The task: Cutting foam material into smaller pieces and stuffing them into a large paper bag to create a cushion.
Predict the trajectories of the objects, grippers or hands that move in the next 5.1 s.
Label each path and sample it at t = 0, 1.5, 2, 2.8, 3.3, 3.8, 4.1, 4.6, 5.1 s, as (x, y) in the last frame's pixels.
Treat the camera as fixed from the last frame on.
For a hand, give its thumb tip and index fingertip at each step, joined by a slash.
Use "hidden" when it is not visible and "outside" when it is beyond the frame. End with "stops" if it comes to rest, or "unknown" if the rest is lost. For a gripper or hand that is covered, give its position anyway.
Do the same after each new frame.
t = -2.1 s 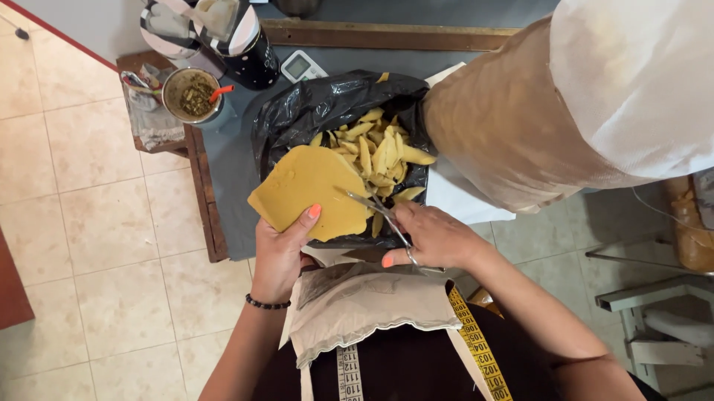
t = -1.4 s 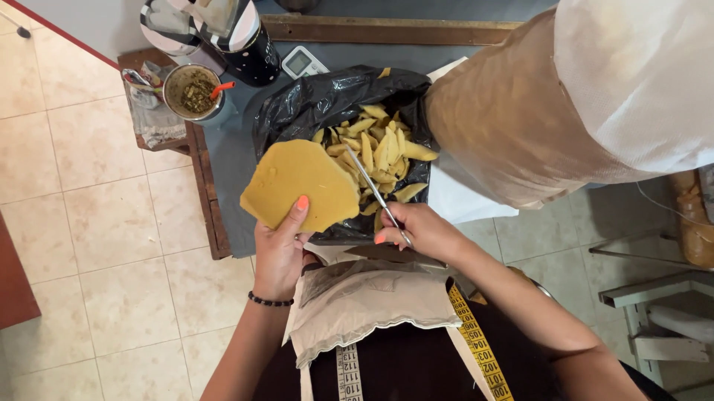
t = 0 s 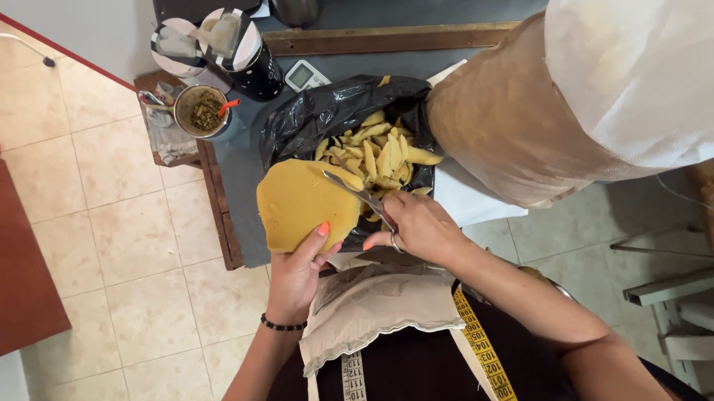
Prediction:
yellow foam pad: (308, 205) (304, 202) (295, 186) (335, 206) (316, 209) (325, 212) (315, 202) (314, 204) (308, 202)
large metal scissors: (371, 203) (366, 203) (377, 195) (391, 209) (395, 201) (386, 209) (379, 201) (371, 214) (378, 214)
left hand: (329, 222)/(314, 207) (329, 223)/(310, 201) (311, 205)/(289, 184) (318, 209)/(300, 186) (311, 216)/(277, 185) (324, 220)/(297, 179) (307, 199)/(290, 167) (312, 201)/(305, 163) (298, 188)/(295, 165)
right hand: (366, 245)/(394, 222) (360, 243)/(384, 217) (373, 231)/(392, 227) (380, 250)/(397, 229) (390, 242)/(407, 235) (380, 253)/(399, 232) (374, 241)/(393, 236) (355, 253)/(380, 236) (367, 255)/(385, 228)

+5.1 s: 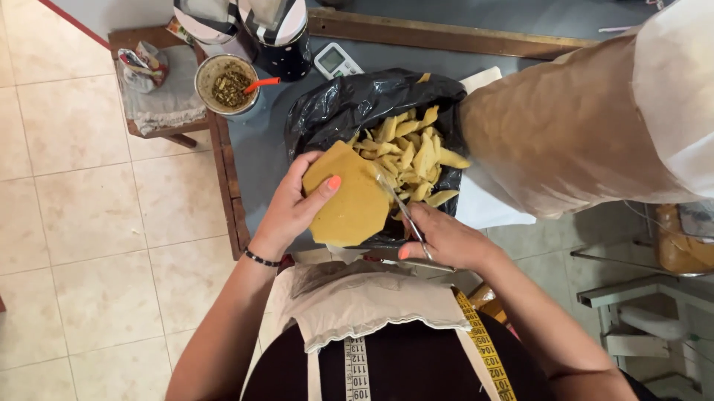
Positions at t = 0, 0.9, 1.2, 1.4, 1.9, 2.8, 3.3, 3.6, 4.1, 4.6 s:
yellow foam pad: (346, 196) (331, 211) (330, 223) (336, 217) (346, 224) (328, 165) (349, 219) (321, 189) (326, 195) (315, 200)
large metal scissors: (405, 213) (387, 220) (374, 223) (376, 224) (380, 226) (411, 205) (405, 197) (425, 204) (366, 220) (363, 225)
left hand: (340, 180)/(332, 156) (334, 190)/(341, 173) (348, 197)/(355, 180) (356, 199)/(362, 180) (367, 211)/(368, 195) (336, 194)/(345, 192) (334, 234)/(313, 143) (329, 205)/(310, 164) (339, 207)/(319, 177) (325, 207)/(302, 181)
right hand: (395, 253)/(407, 227) (379, 272)/(394, 227) (360, 263)/(383, 235) (363, 260)/(387, 250) (368, 264)/(386, 235) (397, 245)/(382, 236) (384, 243)/(384, 231) (385, 246)/(398, 213) (346, 258)/(372, 246) (351, 260)/(372, 256)

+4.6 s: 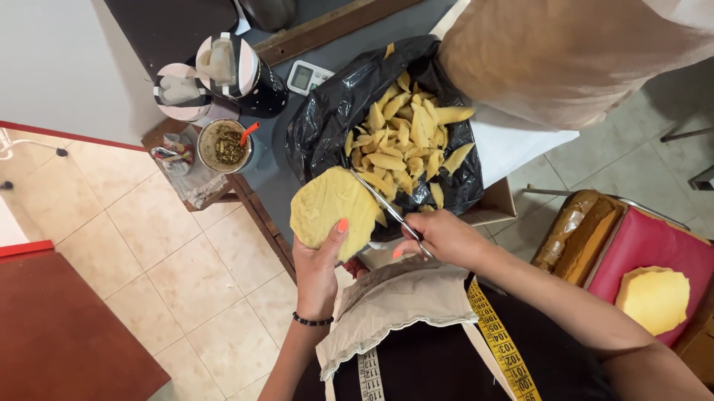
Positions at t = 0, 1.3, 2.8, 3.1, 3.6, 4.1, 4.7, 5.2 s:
yellow foam pad: (335, 213) (323, 209) (346, 216) (349, 216) (343, 219) (354, 219) (337, 221) (352, 214)
left hand: (344, 216)/(318, 200) (329, 211)/(316, 197) (351, 218)/(338, 189) (354, 218)/(342, 195) (347, 220)/(334, 199) (364, 218)/(347, 201) (346, 221)/(333, 199) (359, 215)/(345, 191)
right hand: (396, 250)/(415, 239) (389, 258)/(410, 252) (402, 261)/(416, 232) (398, 248)/(421, 228) (410, 259)/(426, 223) (400, 248)/(422, 228) (407, 266)/(416, 240) (396, 253)/(416, 242)

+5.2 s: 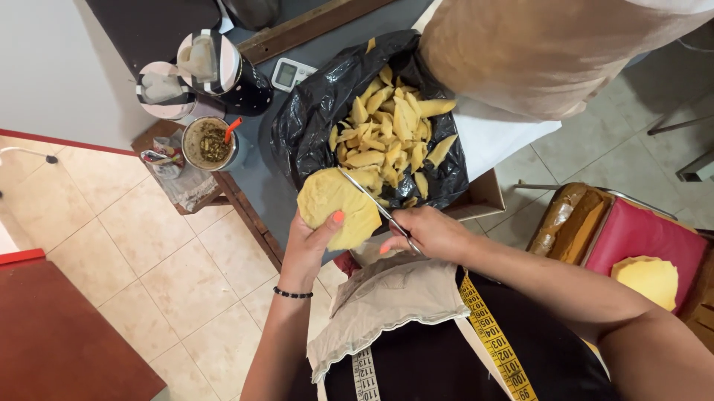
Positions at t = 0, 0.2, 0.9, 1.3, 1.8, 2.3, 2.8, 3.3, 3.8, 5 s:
yellow foam pad: (338, 207) (334, 208) (345, 214) (314, 213) (376, 214) (516, 153) (495, 159) (503, 152) (465, 164) (334, 215)
large metal scissors: (382, 211) (384, 206) (384, 212) (394, 202) (420, 171) (602, 164) (591, 162) (601, 162) (527, 184) (403, 197)
black plastic bag of foam scraps: (368, 124) (368, 124) (368, 124) (368, 124) (368, 124) (367, 138) (357, 132) (365, 137) (359, 136) (356, 146)
left hand: (344, 208)/(331, 185) (339, 208)/(327, 185) (356, 216)/(346, 190) (319, 214)/(304, 193) (364, 227)/(369, 201) (356, 233)/(360, 238) (350, 217)/(350, 223) (357, 239)/(351, 239) (310, 197)/(305, 191) (336, 205)/(317, 184)
right hand: (384, 246)/(404, 235) (386, 242)/(404, 233) (384, 246)/(405, 228) (401, 241)/(416, 225) (401, 221)/(411, 220) (524, 190)/(537, 172) (505, 195)/(521, 175) (503, 187)/(537, 178) (481, 195)/(501, 169) (399, 252)/(415, 202)

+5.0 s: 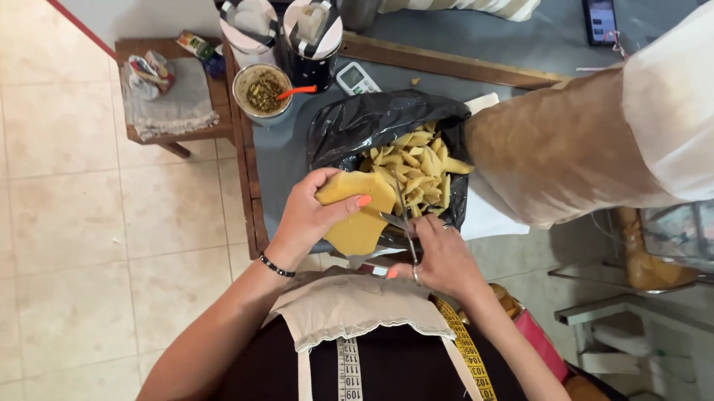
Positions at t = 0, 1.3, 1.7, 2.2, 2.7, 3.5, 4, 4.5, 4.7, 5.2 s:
yellow foam pad: (357, 211) (361, 225) (352, 216) (363, 217) (359, 213) (350, 196) (369, 207) (363, 201) stops
large metal scissors: (406, 226) (401, 226) (407, 223) (401, 216) (399, 221) (427, 212) (412, 227) (415, 217) (411, 227) (406, 215)
left hand: (370, 202)/(351, 177) (379, 208)/(376, 185) (371, 203)/(364, 181) (376, 202)/(377, 182) (374, 191)/(373, 178) (360, 183)/(357, 160) (382, 192)/(382, 167) (372, 189)/(369, 164) (368, 185)/(366, 160) (370, 182)/(364, 161)
right hand: (385, 271)/(410, 235) (387, 267)/(411, 242) (398, 260)/(414, 254) (387, 257)/(418, 236) (391, 258)/(407, 249) (421, 268)/(428, 257) (400, 272)/(412, 244) (407, 255)/(417, 247) (403, 266)/(408, 244) (395, 255)/(411, 252)

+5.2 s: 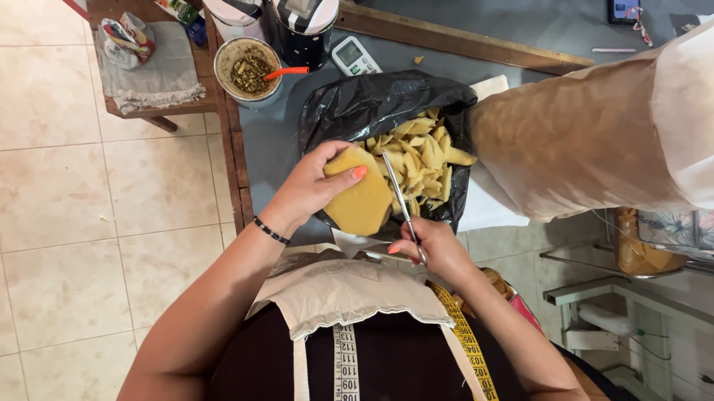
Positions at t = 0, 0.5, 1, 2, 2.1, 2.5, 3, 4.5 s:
yellow foam pad: (358, 192) (362, 185) (357, 186) (352, 190) (348, 185) (387, 208) (359, 211) (351, 203)
large metal scissors: (404, 207) (403, 212) (403, 209) (403, 212) (409, 205) (448, 181) (411, 214) (385, 212)
left hand: (366, 175)/(361, 150) (367, 173)/(356, 146) (362, 191)/(349, 151) (351, 195)/(341, 151) (349, 196)/(336, 149) (390, 230)/(409, 231) (365, 216)/(359, 160) (360, 205)/(356, 157)
right hand: (391, 249)/(407, 245) (383, 256)/(413, 222) (391, 243)/(409, 238) (392, 248)/(406, 248) (401, 247)/(411, 245) (418, 191)/(416, 205) (382, 244)/(394, 214) (375, 254)/(391, 251)

